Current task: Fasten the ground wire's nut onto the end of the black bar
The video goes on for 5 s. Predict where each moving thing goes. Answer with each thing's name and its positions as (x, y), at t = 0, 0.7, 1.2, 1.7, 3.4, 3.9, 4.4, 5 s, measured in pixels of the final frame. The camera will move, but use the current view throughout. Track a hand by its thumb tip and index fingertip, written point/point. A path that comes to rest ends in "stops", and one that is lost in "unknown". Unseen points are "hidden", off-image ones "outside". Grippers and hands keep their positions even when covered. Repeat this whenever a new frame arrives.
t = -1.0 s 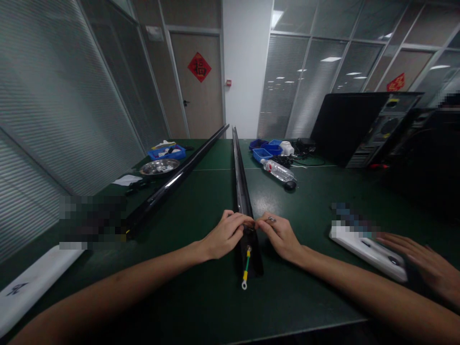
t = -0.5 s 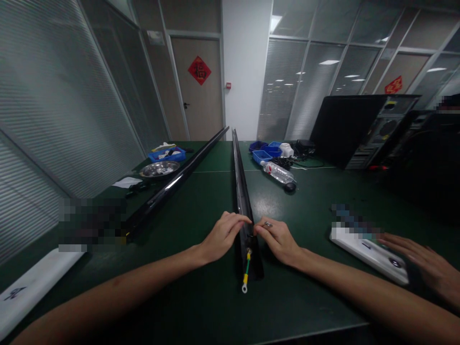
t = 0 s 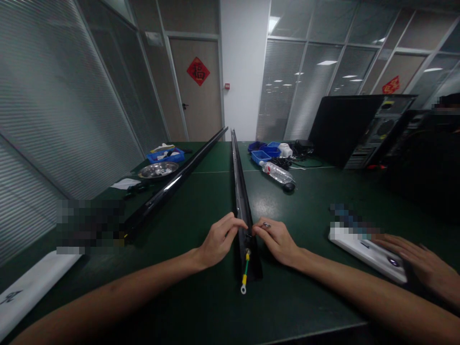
right hand: (256, 228)/(254, 237) (257, 228)/(254, 237) (257, 228)/(254, 237) (260, 231)/(256, 242) (255, 239)/(251, 246) stops

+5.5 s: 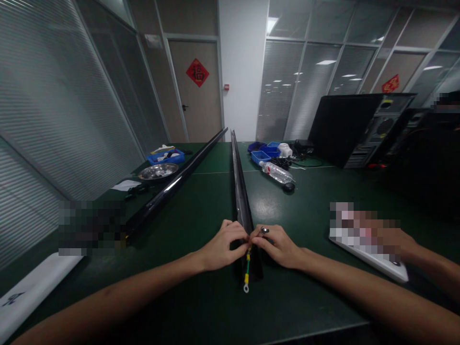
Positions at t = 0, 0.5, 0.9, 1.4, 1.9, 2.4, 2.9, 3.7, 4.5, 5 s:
left hand: (249, 246)/(249, 250) (250, 245)/(248, 250) (250, 246)/(249, 251) (250, 246)/(249, 251) (251, 246)/(249, 251) (254, 248)/(253, 247) (257, 241)/(256, 242) (255, 242)/(256, 241) (255, 243)/(253, 246) (256, 245)/(257, 245)
right hand: (255, 240)/(251, 246) (254, 241)/(252, 246) (252, 243)/(252, 247) (253, 242)/(251, 247) (253, 240)/(252, 247) (258, 234)/(250, 242) (262, 219)/(254, 224) (262, 222)/(257, 226) (263, 238)/(255, 239) (265, 244)/(258, 239)

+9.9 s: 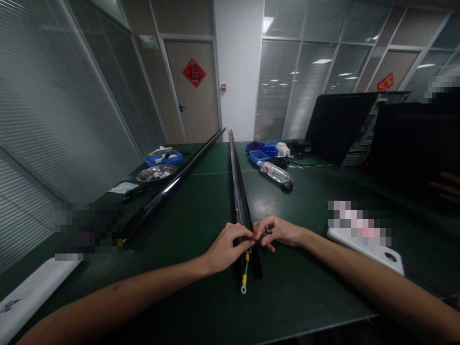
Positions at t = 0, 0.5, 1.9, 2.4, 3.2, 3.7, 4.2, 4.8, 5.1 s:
small metal wrench: (265, 232) (266, 233) (266, 233) (266, 233) (266, 233) (261, 222) (262, 224) (267, 232) (267, 233)
right hand: (262, 247)/(257, 241) (262, 249)/(258, 242) (262, 249)/(257, 242) (262, 250)/(258, 243) (261, 252)/(259, 243) (257, 235)/(253, 235) (257, 232)/(253, 240) (260, 238)/(257, 244) (259, 237)/(256, 244)

